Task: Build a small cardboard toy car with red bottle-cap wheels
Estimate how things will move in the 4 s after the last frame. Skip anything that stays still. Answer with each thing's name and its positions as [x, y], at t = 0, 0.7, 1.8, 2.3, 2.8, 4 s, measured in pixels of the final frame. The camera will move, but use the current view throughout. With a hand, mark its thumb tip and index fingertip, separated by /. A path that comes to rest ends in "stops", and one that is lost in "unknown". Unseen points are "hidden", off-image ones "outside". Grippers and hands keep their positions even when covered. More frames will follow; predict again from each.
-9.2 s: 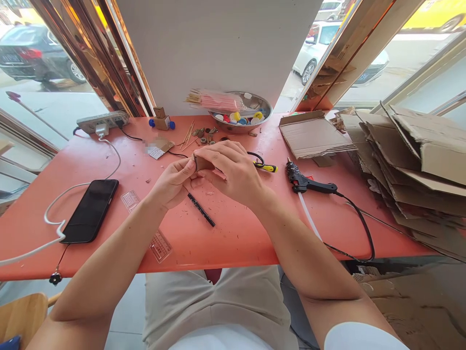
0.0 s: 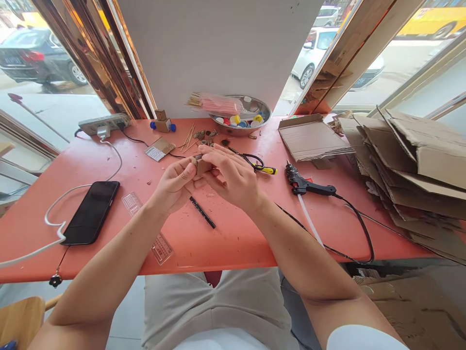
small folded cardboard car body: [201, 165] [198, 160] [202, 163] [202, 162] [205, 167] [211, 177]
left hand: [207, 162]/[199, 170] [191, 150]/[202, 156] [197, 154]/[206, 162] [206, 164]/[205, 176] [208, 174]/[216, 167] [219, 180]/[200, 193]
right hand: [203, 170]/[191, 163] [201, 165]/[193, 164] [204, 166]/[205, 175] [202, 168]/[204, 170] [208, 165]/[210, 173] [214, 176]/[216, 180]

